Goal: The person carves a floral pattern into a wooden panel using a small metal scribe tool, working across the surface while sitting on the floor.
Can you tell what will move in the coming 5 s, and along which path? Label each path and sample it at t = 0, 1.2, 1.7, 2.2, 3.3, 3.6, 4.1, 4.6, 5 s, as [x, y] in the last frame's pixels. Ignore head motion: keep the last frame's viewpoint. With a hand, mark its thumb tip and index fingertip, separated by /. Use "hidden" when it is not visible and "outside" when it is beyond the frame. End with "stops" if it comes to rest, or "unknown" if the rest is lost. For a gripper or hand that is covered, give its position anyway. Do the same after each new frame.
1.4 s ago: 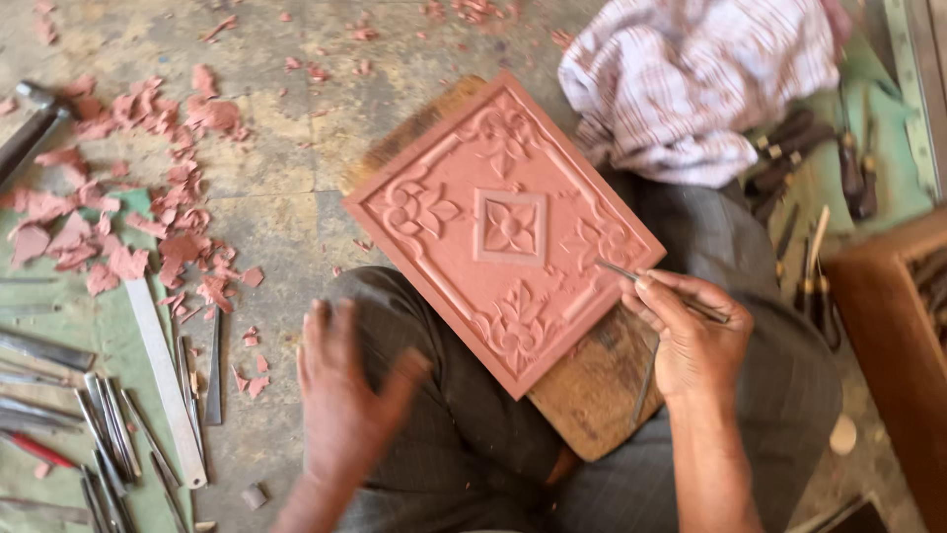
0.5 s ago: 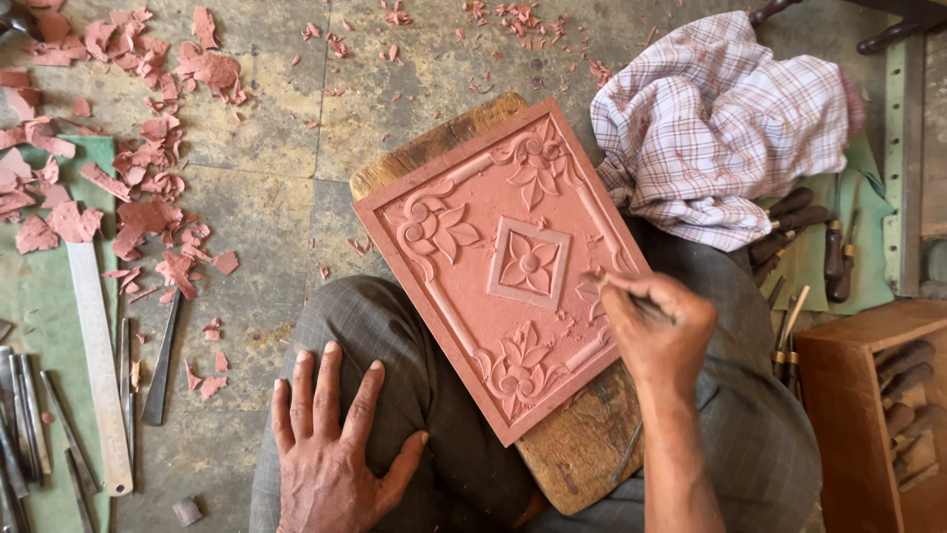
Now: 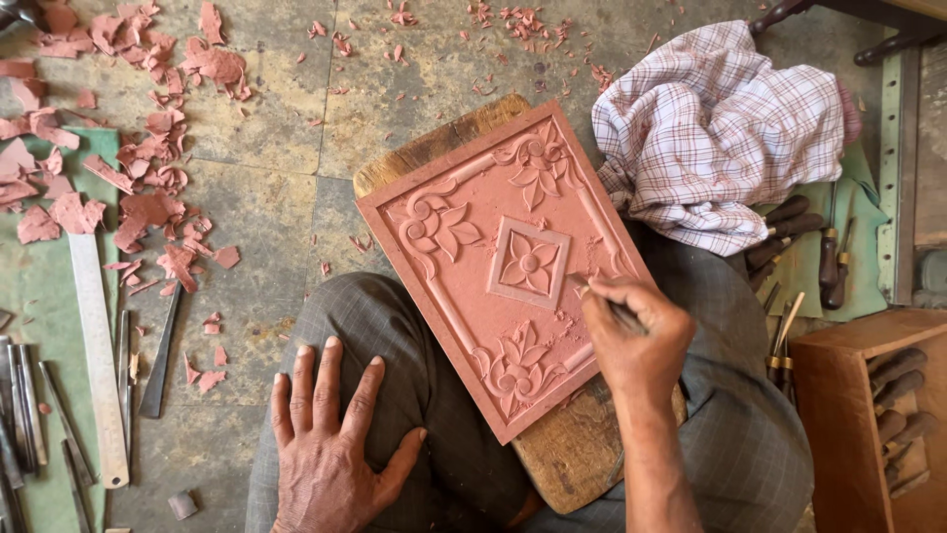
flat-tipped metal carving chisel: [610, 305] [625, 259] [631, 254] [619, 287] [635, 322] [629, 276] [623, 266] [625, 244] [634, 232]
right hand: [595, 287]/[596, 285] [608, 247]/[608, 240] [613, 239]/[613, 236] [607, 271]/[602, 272] [610, 301]/[611, 294] [616, 267]/[619, 264] [608, 254]/[610, 252] [603, 231]/[606, 223] [615, 226]/[617, 217]

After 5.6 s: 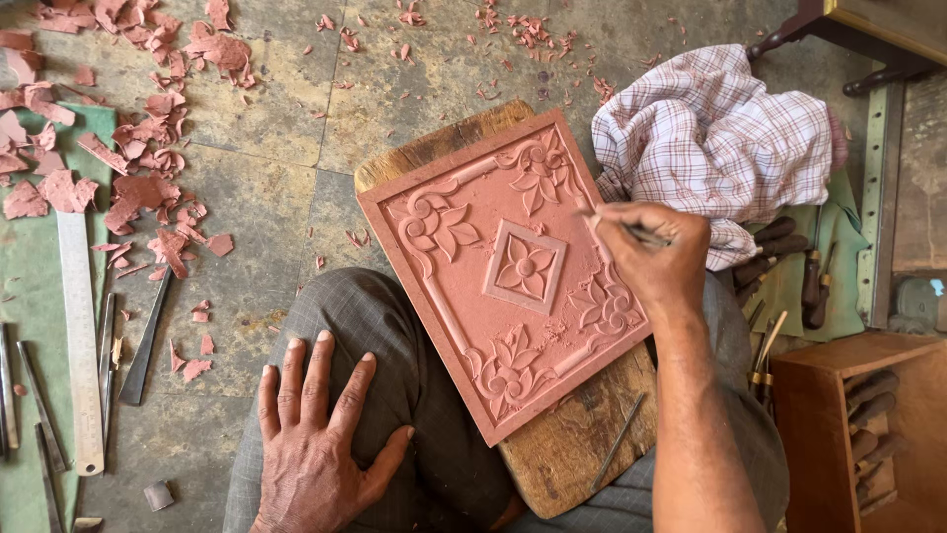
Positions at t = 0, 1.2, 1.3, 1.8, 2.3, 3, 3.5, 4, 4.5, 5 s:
flat-tipped metal carving chisel: [624, 228] [637, 256] [650, 281] [647, 276] [645, 269] [634, 280] [630, 282] [635, 253] [630, 250] [640, 261]
right hand: [605, 217]/[606, 213] [619, 245]/[621, 242] [629, 271]/[631, 263] [626, 266]/[628, 261] [628, 264]/[630, 258] [614, 269]/[616, 268] [611, 275]/[612, 265] [611, 253]/[613, 249] [604, 254]/[607, 245] [620, 258]/[617, 256]

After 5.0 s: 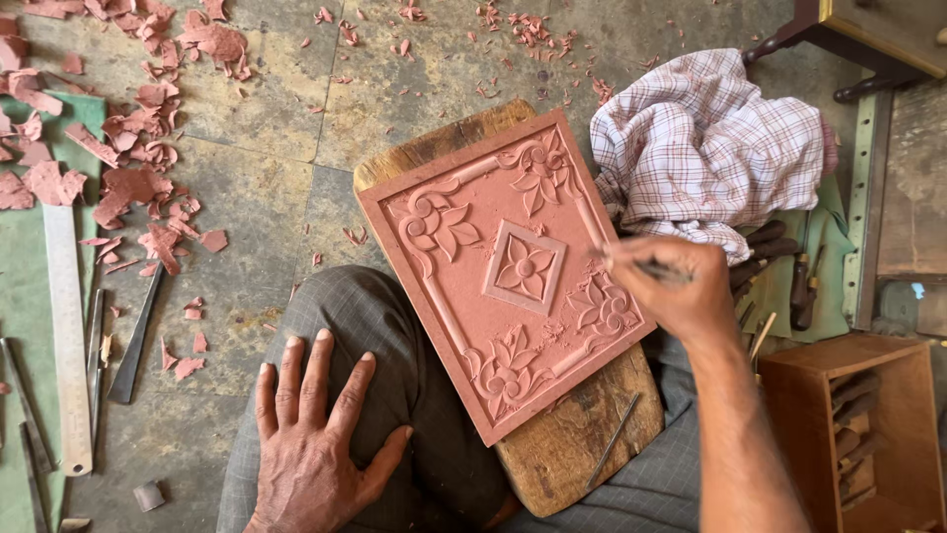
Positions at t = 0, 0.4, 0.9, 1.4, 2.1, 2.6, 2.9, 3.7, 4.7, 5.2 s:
flat-tipped metal carving chisel: [639, 265] [638, 288] [644, 284] [634, 266] [647, 279] [646, 291] [615, 228] [646, 299] [638, 301] [642, 308]
right hand: [620, 261]/[617, 259] [623, 279]/[622, 273] [625, 274]/[626, 265] [614, 260]/[616, 253] [627, 274]/[627, 266] [623, 281]/[629, 270] [600, 226]/[603, 217] [618, 291]/[621, 280] [614, 289]/[614, 281] [617, 291]/[615, 289]

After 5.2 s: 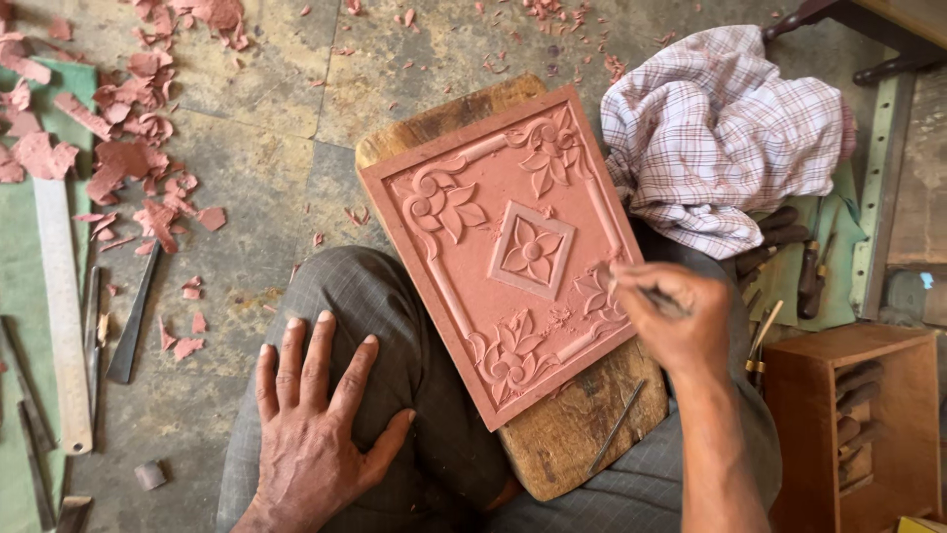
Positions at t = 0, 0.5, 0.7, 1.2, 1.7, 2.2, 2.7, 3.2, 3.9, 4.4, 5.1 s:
flat-tipped metal carving chisel: [647, 293] [628, 303] [636, 275] [622, 273] [620, 283] [612, 306] [625, 298] [642, 290] [644, 244] stops
right hand: [621, 277]/[620, 275] [609, 289]/[610, 282] [617, 261]/[613, 257] [607, 260]/[604, 256] [603, 267]/[600, 261] [594, 297]/[591, 296] [605, 291]/[606, 279] [620, 283]/[620, 273] [622, 239]/[622, 234] stops

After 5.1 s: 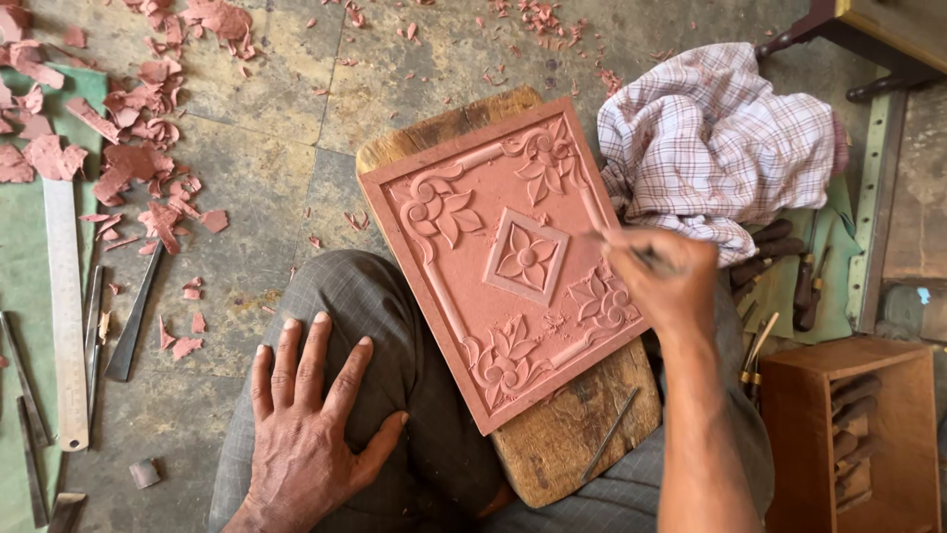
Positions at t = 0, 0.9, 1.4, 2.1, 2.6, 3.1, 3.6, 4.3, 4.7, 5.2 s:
flat-tipped metal carving chisel: [630, 252] [625, 241] [630, 246] [653, 273] [682, 279] [678, 265] [668, 261] [684, 256] [679, 258] [670, 256]
right hand: [615, 245]/[615, 240] [605, 235]/[605, 229] [612, 246]/[609, 240] [628, 268]/[629, 264] [637, 277]/[640, 271] [631, 273]/[633, 267] [622, 276]/[623, 267] [637, 270]/[639, 262] [635, 272]/[634, 261] [625, 270]/[628, 262]

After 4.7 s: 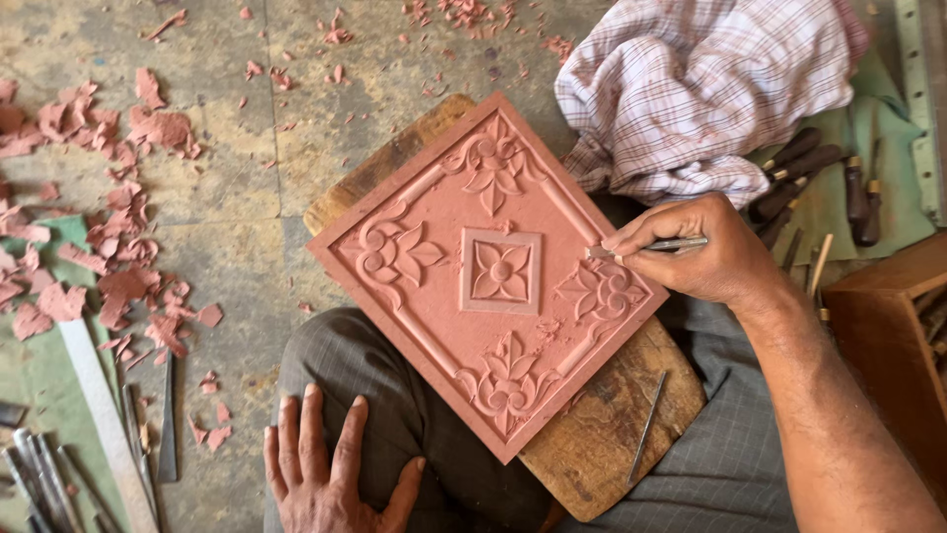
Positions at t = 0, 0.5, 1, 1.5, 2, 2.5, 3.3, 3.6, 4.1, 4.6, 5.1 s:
flat-tipped metal carving chisel: [647, 247] [638, 246] [622, 250] [641, 423] [600, 430] stops
thin metal scribe tool: [647, 428] [647, 428] [647, 428] [644, 420] [641, 413] [703, 388] [654, 283] [661, 287] [660, 286] [653, 276] [651, 266]
right hand: [624, 261]/[620, 249] [614, 261]/[614, 252] [600, 249]/[603, 240] [631, 405]/[638, 380] [635, 414]/[657, 402] [691, 381]/[683, 373] [628, 270]/[632, 261] [634, 277]/[635, 271] [633, 272]/[634, 268] [623, 266]/[624, 264] [627, 261]/[628, 257]

